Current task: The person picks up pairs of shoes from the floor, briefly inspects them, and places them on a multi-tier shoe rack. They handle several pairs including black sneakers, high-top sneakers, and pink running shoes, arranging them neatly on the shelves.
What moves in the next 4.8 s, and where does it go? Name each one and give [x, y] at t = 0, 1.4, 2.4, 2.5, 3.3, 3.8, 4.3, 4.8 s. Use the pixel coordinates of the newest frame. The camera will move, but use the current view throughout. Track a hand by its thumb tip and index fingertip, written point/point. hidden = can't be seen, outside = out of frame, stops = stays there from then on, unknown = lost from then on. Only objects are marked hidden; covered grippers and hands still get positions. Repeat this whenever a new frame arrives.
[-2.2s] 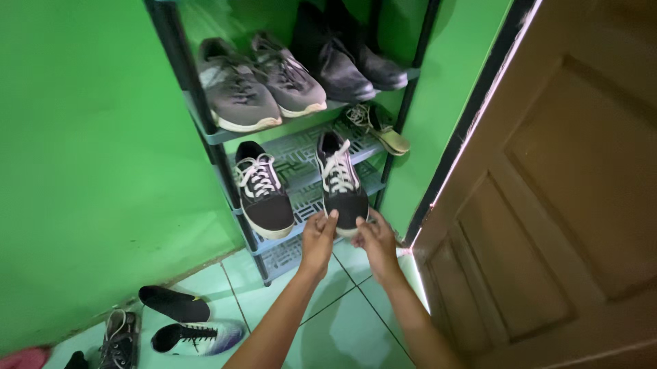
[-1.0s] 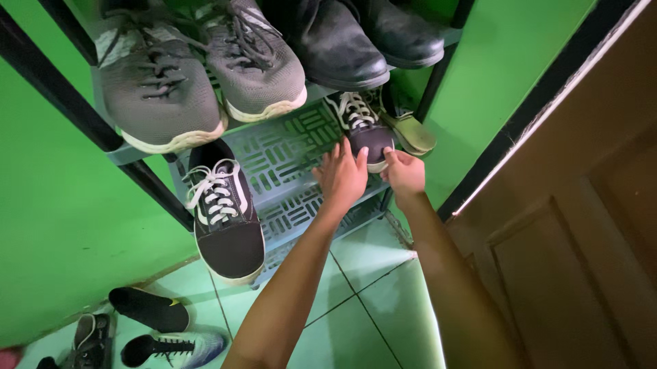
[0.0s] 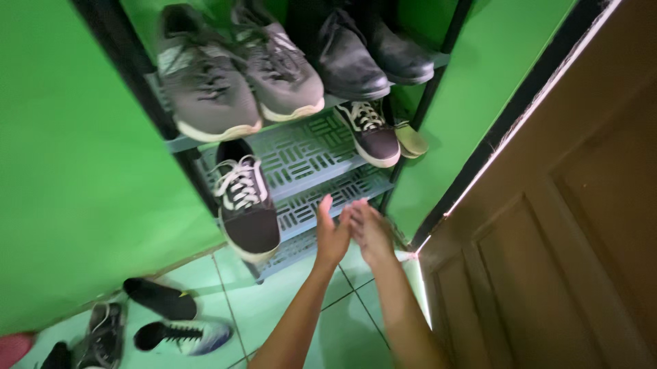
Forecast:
black low-top sneaker with white laces: [245, 200] [273, 245] [315, 207] [323, 199] [351, 149] [360, 143] [356, 137] [357, 135]
left hand: [347, 208]/[327, 194] [282, 294]/[284, 272] [317, 250]/[318, 237] [323, 243]/[323, 232] [355, 186]/[325, 170] [367, 180]/[331, 168] [365, 171]/[332, 164] [364, 166]/[329, 157]
right hand: [363, 204]/[354, 204] [312, 279]/[303, 279] [344, 244]/[331, 245] [349, 240]/[336, 239] [367, 212]/[370, 199] [381, 207]/[382, 194] [382, 205]/[379, 192] [386, 205]/[388, 191]

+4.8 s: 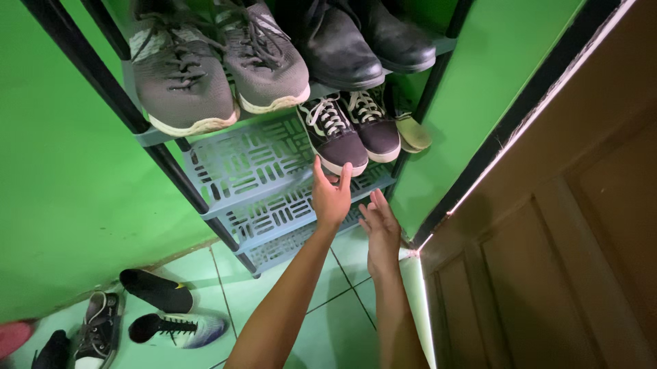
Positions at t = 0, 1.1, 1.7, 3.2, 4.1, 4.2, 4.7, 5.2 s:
black low-top sneaker with white laces: [334, 132] [328, 172] stops
left hand: [350, 164]/[315, 154] [293, 258]/[277, 243] [249, 308]/[230, 280] outside outside outside outside outside
right hand: [373, 206]/[377, 190] [320, 240]/[335, 216] [265, 288]/[282, 257] outside outside outside outside outside

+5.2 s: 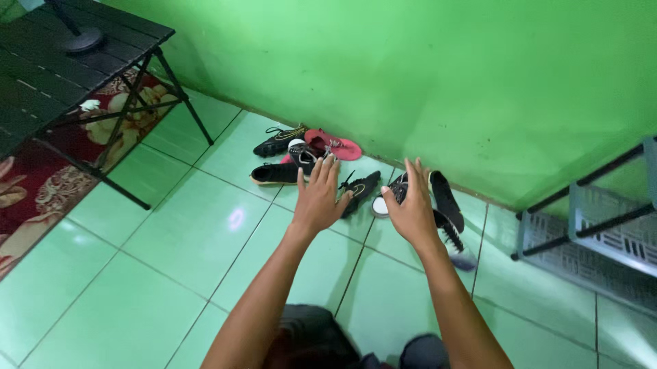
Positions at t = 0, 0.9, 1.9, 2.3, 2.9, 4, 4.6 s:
black high-top sneaker with white toe cap: [303, 155] [303, 155] [316, 134] [398, 96] [423, 181] [425, 156] [439, 166]
left hand: [350, 193]/[335, 160] [318, 178]/[306, 158] [313, 136]/[317, 129] [354, 107]/[355, 98] [367, 164]/[374, 151] [415, 196]/[408, 174] [418, 194]/[409, 175]
right hand: [384, 190]/[409, 158] [377, 183]/[392, 161] [395, 174]/[405, 157] [449, 178]/[445, 172] [469, 194]/[451, 198] [444, 198]/[456, 183] [452, 187]/[456, 185]

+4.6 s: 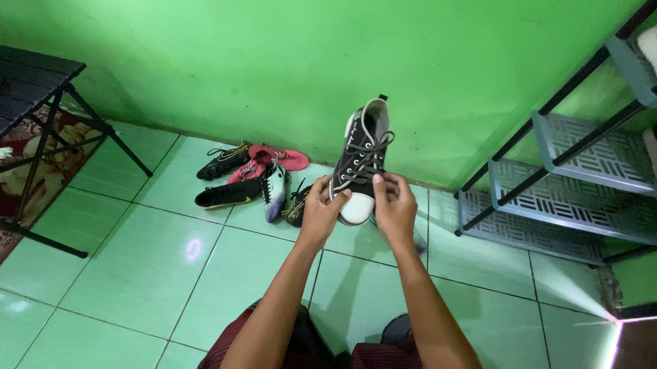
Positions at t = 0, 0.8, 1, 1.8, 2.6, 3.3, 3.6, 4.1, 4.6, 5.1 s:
black high-top sneaker with white toe cap: [361, 164] [366, 160] [365, 161] [250, 160] [227, 177] [283, 187] [299, 184] [303, 187] [307, 190] [342, 165]
black high-top sneaker with white toe cap: [340, 196] [340, 196] [340, 196] [340, 196] [340, 196] [338, 198] [344, 199] [344, 192] [353, 191] [376, 165]
left hand: [348, 191]/[340, 176] [347, 189]/[341, 173] [350, 187]/[343, 172] [257, 187]/[245, 182] [234, 196]/[226, 194] [281, 208]/[273, 202] [298, 203]/[292, 198] [301, 204]/[293, 200] [306, 204]/[300, 201] [339, 188]/[328, 177]
right hand: [376, 181]/[382, 178] [380, 181]/[366, 195] [382, 181]/[366, 193] [292, 208]/[297, 217] [269, 222]/[270, 229] [338, 218]/[339, 225] [340, 213]/[341, 224] [340, 206]/[341, 217] [356, 204]/[350, 208] [385, 186]/[381, 192]

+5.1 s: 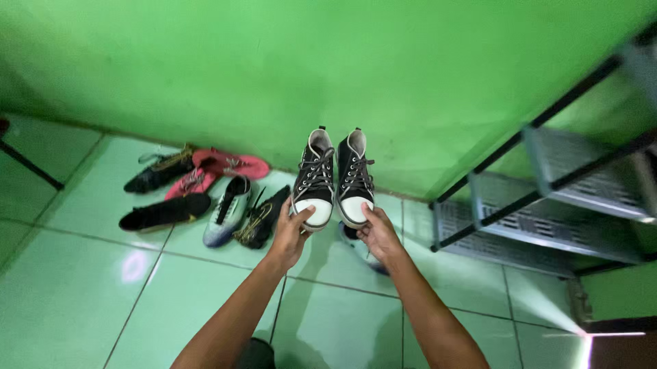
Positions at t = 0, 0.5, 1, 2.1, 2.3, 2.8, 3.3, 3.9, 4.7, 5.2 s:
black high-top sneaker with white toe cap: [315, 179] [353, 169] [363, 200] [371, 185] stops
black high-top sneaker with white toe cap: [355, 179] [407, 175] [412, 207] [425, 197] [424, 201] [421, 201] stops
left hand: [312, 209]/[298, 193] [356, 227]/[330, 189] [361, 250]/[346, 216] [368, 248]/[343, 204] [369, 246]/[349, 205] [368, 245]/[344, 205] stops
right hand: [365, 203]/[359, 209] [410, 228]/[415, 214] [429, 256]/[426, 240] [430, 257]/[432, 234] [433, 254]/[427, 240] [428, 255]/[424, 237] [425, 256]/[425, 235] [424, 256]/[421, 236] stops

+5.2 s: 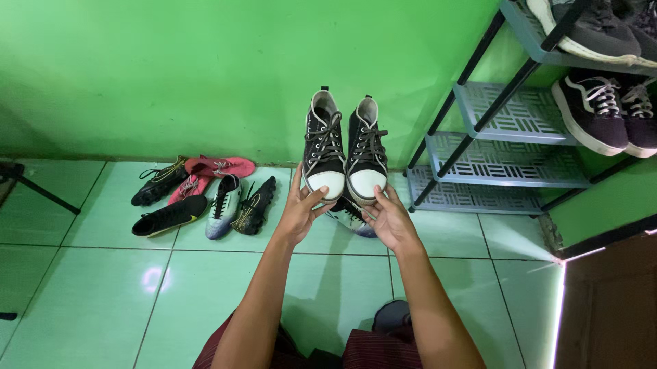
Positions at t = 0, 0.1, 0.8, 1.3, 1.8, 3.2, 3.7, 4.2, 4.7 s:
black high-top sneaker with white toe cap: [324, 147] [324, 147] [361, 155] [423, 179] [480, 166] [458, 121] [462, 111] stops
black high-top sneaker with white toe cap: [366, 151] [366, 151] [402, 175] [459, 187] [517, 179] [498, 145] [494, 128] [495, 125] [502, 116]
left hand: [325, 189]/[302, 162] [325, 189]/[302, 162] [361, 191]/[338, 167] [407, 212]/[394, 185] [455, 202]/[439, 173] [449, 145]/[432, 143] [463, 172]/[454, 164] [483, 153]/[475, 146] [500, 140]/[479, 127]
right hand: [377, 187]/[375, 180] [377, 187]/[373, 182] [403, 195]/[394, 198] [458, 226]/[460, 218] [512, 221]/[511, 214] [508, 178]/[503, 173] [504, 159]/[500, 155] [497, 159]/[496, 159] [506, 157]/[505, 153]

